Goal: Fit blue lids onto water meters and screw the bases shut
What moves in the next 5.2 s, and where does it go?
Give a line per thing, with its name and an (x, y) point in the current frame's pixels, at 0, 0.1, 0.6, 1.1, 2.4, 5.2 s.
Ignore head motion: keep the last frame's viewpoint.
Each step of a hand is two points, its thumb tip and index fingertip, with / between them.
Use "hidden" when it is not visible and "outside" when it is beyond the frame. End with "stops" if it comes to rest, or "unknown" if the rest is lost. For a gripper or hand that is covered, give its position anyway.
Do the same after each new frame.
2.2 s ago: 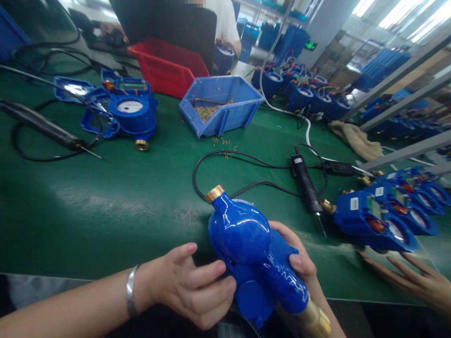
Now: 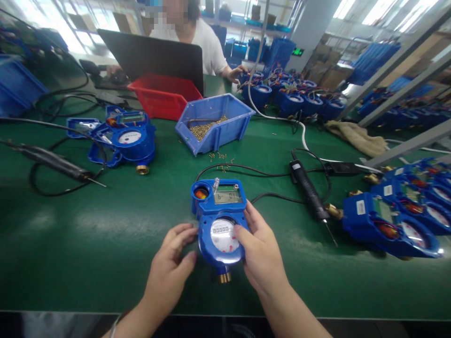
blue water meter: (221, 223) (220, 224) (218, 223) (221, 221) (221, 230) (227, 246)
left hand: (195, 245)/(196, 228) (203, 255)/(197, 227) (221, 267)/(218, 222) (219, 267)/(223, 221) (223, 259)/(216, 227) (215, 262)/(214, 213)
right hand: (234, 227)/(237, 195) (233, 227)/(236, 195) (231, 222)/(238, 193) (235, 268)/(237, 211) (210, 293)/(224, 227) (248, 207)/(232, 218)

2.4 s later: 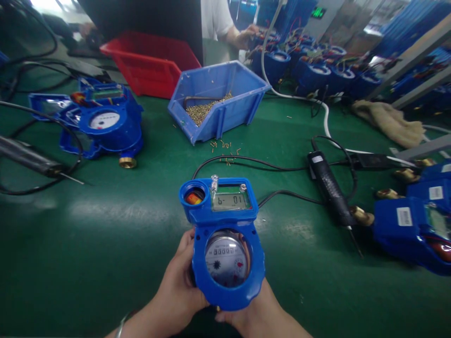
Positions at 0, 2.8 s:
blue water meter: (224, 242) (235, 285)
left hand: (228, 291)/(218, 242) outside/(216, 231)
right hand: (211, 321)/(228, 236) (264, 225)/(239, 234)

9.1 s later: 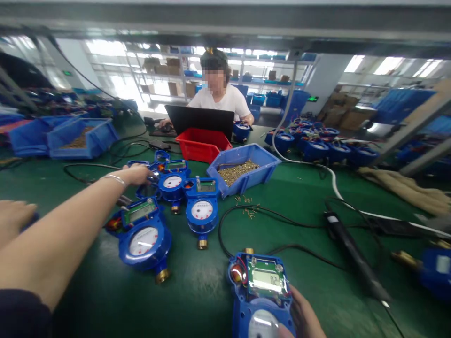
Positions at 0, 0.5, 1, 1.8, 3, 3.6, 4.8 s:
blue water meter: hidden (262, 322) (274, 337) (274, 337) (274, 337) (263, 320) (260, 316)
blue meter lid with window: (144, 173) (145, 171) (174, 202) outside outside (319, 260) (259, 273)
left hand: (153, 180)/(153, 177) (150, 158)/(139, 166) unknown

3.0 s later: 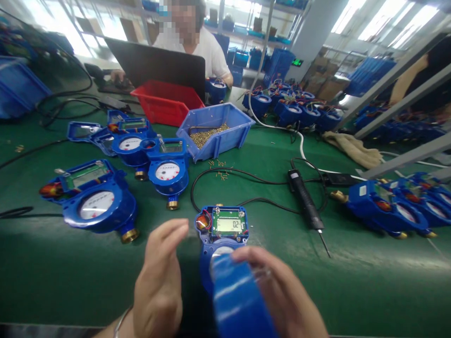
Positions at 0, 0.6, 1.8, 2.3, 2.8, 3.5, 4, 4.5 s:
blue water meter: (222, 239) (223, 247) (214, 242) (216, 244) (219, 248) (225, 253) (224, 256) (237, 243)
blue meter lid with window: (240, 296) (271, 196) (221, 217) (220, 219) (222, 220) (224, 223) (224, 224) (238, 263)
left hand: (185, 258)/(188, 217) (220, 213)/(215, 208) (194, 189)/(213, 202) (190, 194)/(214, 204) (221, 231)/(219, 206) (225, 230)/(219, 206) (219, 229)/(219, 215) (220, 277)/(220, 214)
right hand: outside/(261, 236) (269, 217)/(273, 180) (234, 233)/(219, 200) (234, 236)/(215, 205) (231, 234)/(224, 202) (233, 197)/(224, 210) (235, 198)/(225, 210) (254, 272)/(252, 217)

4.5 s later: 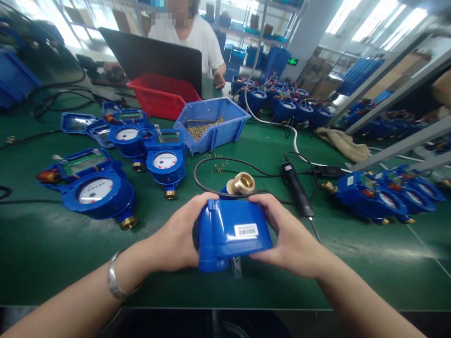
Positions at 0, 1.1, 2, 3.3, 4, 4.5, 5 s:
blue water meter: (233, 221) (226, 232) (217, 225) (214, 225) (199, 225) (197, 224) (200, 226)
blue meter lid with window: (234, 239) (228, 259) (214, 256) (201, 257) hidden hidden hidden
black power cable: (224, 159) (224, 159) (237, 141) (219, 154) stops
left hand: (217, 254)/(217, 197) (207, 223)/(219, 225) (202, 237)/(209, 223) (201, 219)/(207, 223) (187, 221)/(195, 224) (187, 221)/(191, 225) (190, 223)/(200, 219)
right hand: (248, 247)/(247, 199) (267, 242)/(256, 225) (249, 186)/(247, 187) (224, 229)/(219, 229) (205, 167)/(200, 165) (202, 161)/(201, 161) (219, 218)/(224, 220)

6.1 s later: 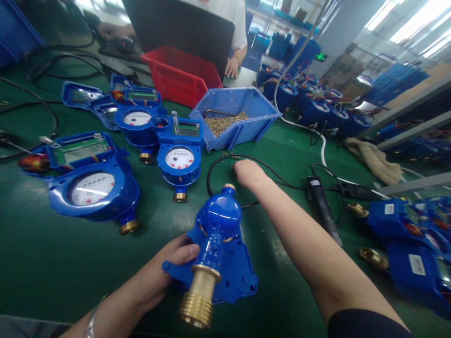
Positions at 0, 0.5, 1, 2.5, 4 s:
blue water meter: (215, 249) (213, 249) (215, 249) (219, 247) (237, 263)
black electric screwdriver: (321, 207) (321, 207) (321, 207) (321, 207) (408, 208)
left hand: (203, 244)/(213, 238) (202, 244)/(210, 245) (203, 246)/(208, 246) (210, 249)/(219, 246) (228, 258)/(235, 258)
right hand: (228, 171)/(233, 170) (252, 184)/(249, 179) (254, 281)/(255, 290) (274, 264)/(273, 277) (376, 208)/(378, 198)

